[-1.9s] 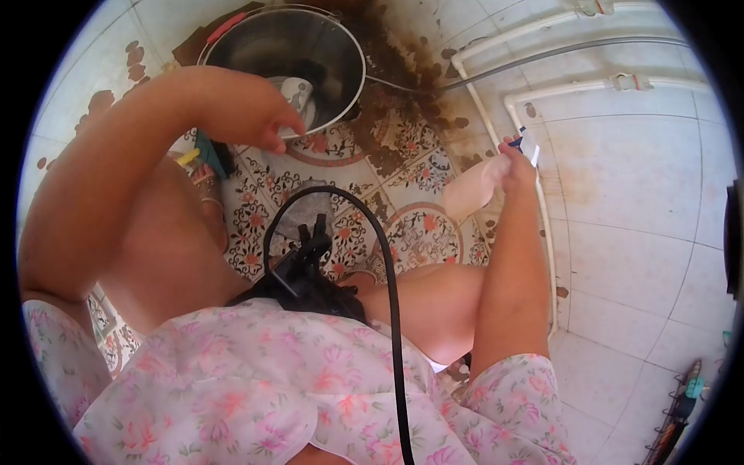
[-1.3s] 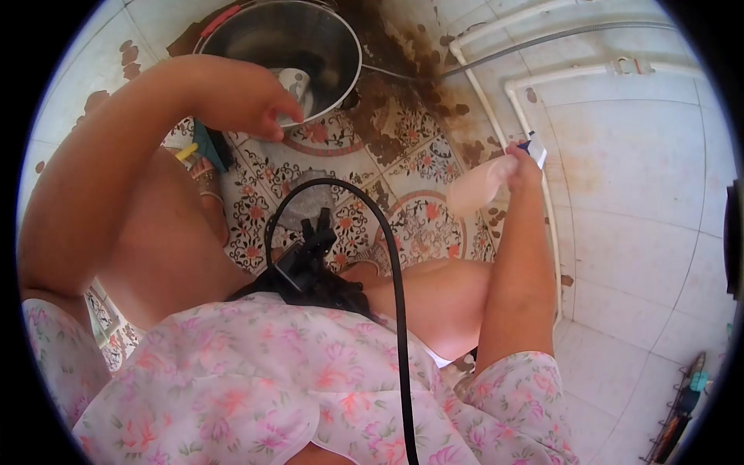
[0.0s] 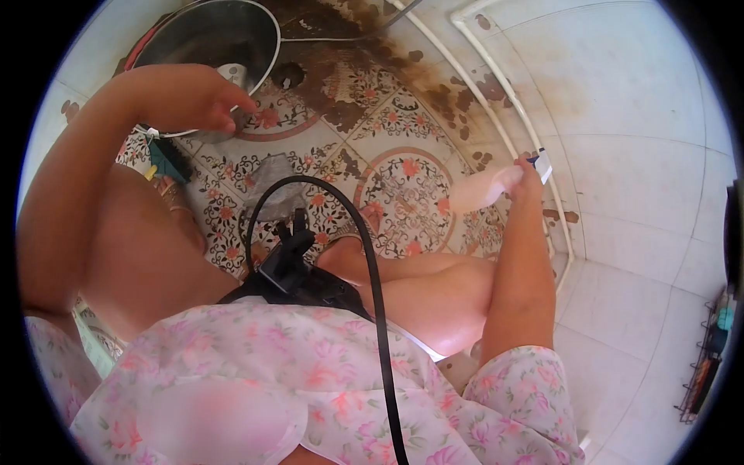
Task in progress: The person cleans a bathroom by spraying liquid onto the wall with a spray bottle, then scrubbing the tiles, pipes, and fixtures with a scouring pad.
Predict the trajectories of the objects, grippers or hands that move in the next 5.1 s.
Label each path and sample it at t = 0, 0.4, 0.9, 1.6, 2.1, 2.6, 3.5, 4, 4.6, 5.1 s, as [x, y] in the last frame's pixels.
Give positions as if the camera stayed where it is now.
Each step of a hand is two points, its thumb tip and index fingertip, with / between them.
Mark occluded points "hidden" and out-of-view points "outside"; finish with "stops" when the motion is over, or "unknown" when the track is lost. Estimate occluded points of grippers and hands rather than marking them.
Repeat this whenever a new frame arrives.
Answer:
translucent pink spray bottle: [491, 187] [492, 190] [498, 192] [509, 211] [509, 209] [512, 208] [520, 216] [522, 222] [544, 222] [596, 252]
left hand: [227, 127]/[245, 110] [225, 123]/[247, 103] [222, 119]/[247, 101] [232, 122]/[254, 106] [233, 118]/[252, 104] [233, 120]/[252, 104] [230, 120]/[255, 104] [230, 122]/[254, 105] [226, 118]/[249, 98] [163, 80]/[190, 52]
right hand: [515, 155]/[520, 155] [526, 155]/[529, 156] [527, 163]/[535, 163] [543, 187]/[551, 189] [549, 190]/[550, 193] [547, 191]/[551, 195] [561, 208]/[559, 212] [565, 218]/[566, 223] [585, 220]/[586, 224] [640, 243]/[638, 245]

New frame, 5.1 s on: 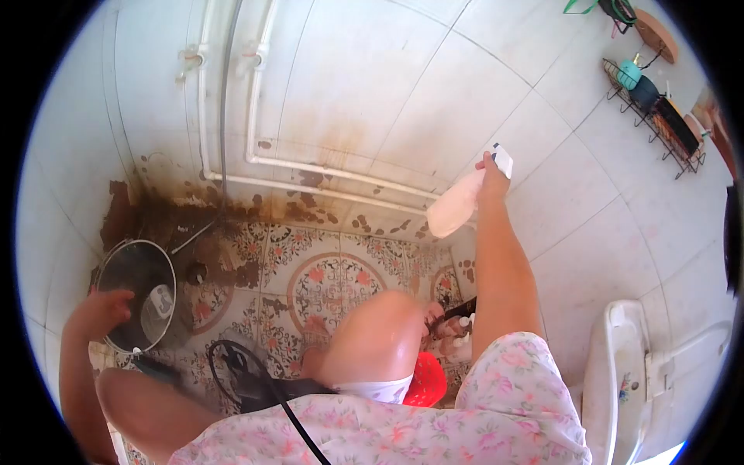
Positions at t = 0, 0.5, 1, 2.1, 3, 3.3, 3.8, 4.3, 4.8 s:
translucent pink spray bottle: [463, 199] [484, 184] [492, 162] [495, 138] [511, 223] [509, 236] [517, 244] [512, 256] [499, 264]
left hand: [125, 315]/[128, 296] [133, 328]/[135, 309] [145, 340]/[148, 324] stops
right hand: [485, 152]/[488, 153] [509, 130]/[513, 133] [520, 104]/[524, 105] [525, 79]/[531, 81] [539, 174]/[540, 177] [536, 192]/[538, 195] [543, 204]/[549, 208] [539, 215]/[540, 221] [523, 225]/[527, 228]

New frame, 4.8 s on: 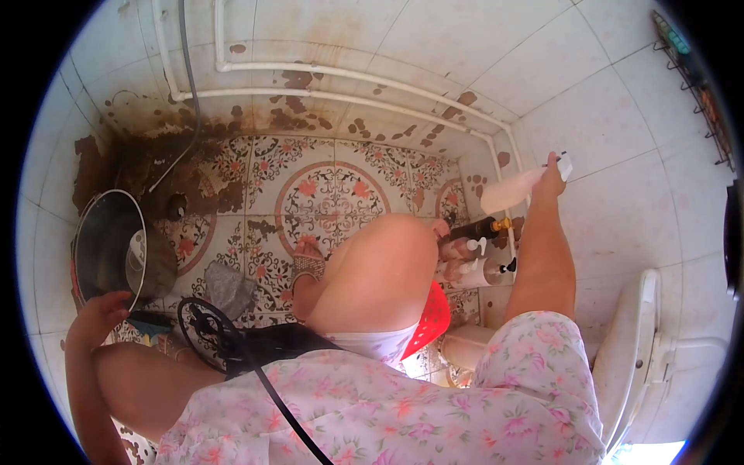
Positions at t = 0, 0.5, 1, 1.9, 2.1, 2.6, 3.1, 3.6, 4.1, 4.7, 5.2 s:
translucent pink spray bottle: [518, 188] [501, 187] [467, 175] [438, 176] [432, 174] [432, 177] [442, 174] [435, 169] [434, 165] [433, 170] [437, 172]
right hand: [551, 149]/[555, 153] [531, 147]/[535, 149] [492, 138]/[494, 138] [474, 144]/[478, 135] [471, 143]/[475, 134] [465, 136]/[468, 131] [468, 137]/[470, 138] [469, 135]/[469, 130] [468, 128]/[466, 128] [463, 131]/[470, 129] [472, 137]/[469, 140]

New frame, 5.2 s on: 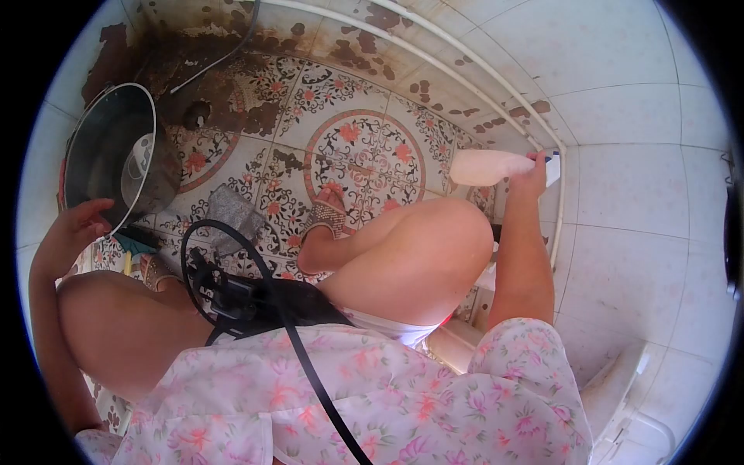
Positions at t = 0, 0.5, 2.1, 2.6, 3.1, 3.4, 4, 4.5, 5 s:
translucent pink spray bottle: [494, 167] [494, 182] [512, 191] [514, 188] [505, 180] [500, 179] [486, 169] [478, 169] [488, 189]
right hand: [541, 149]/[537, 150] [538, 163]/[542, 165] [558, 170]/[551, 176] [557, 167]/[551, 171] [545, 156]/[545, 158] [539, 153]/[535, 156] [521, 133]/[518, 139] [508, 131]/[507, 135] [526, 163]/[522, 169]

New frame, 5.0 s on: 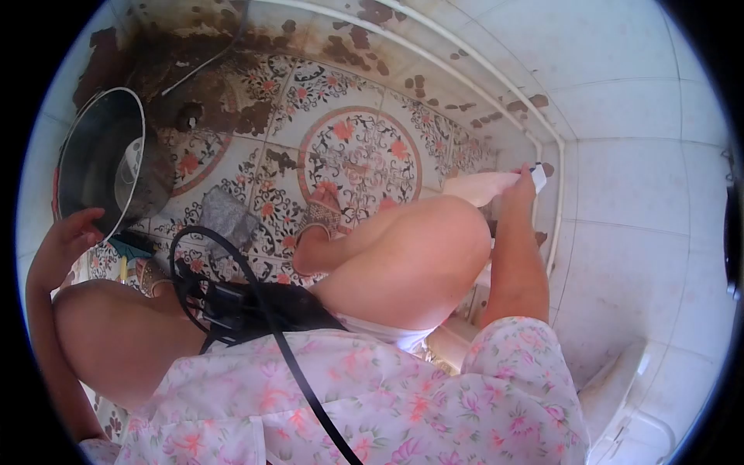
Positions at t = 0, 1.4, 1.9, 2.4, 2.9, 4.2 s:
translucent pink spray bottle: [486, 186] [536, 210] [552, 213] [556, 212] [565, 203] [617, 200]
right hand: [524, 159]/[520, 165] [577, 191]/[573, 196] [594, 193]/[592, 197] [598, 190]/[600, 195] [605, 182]/[606, 185] [660, 189]/[660, 195]

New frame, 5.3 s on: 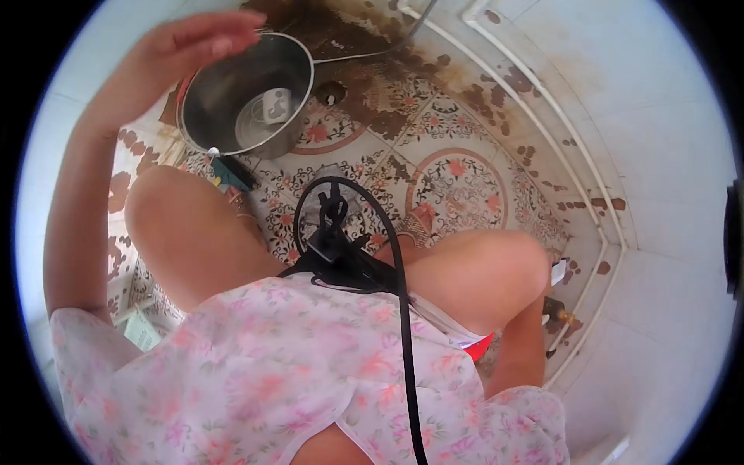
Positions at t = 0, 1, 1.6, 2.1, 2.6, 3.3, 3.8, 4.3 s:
translucent pink spray bottle: [555, 274] hidden hidden hidden hidden hidden [549, 243] [549, 243]
gray scouring pad: [337, 210] [337, 210] [337, 210] [337, 210] [361, 146] outside hidden [601, 64]
right hand: [538, 263]/[538, 263] [530, 284]/[536, 284] [597, 146]/[608, 130] [331, 213]/[315, 200] [369, 141]/[360, 141] [563, 2]/outside unknown

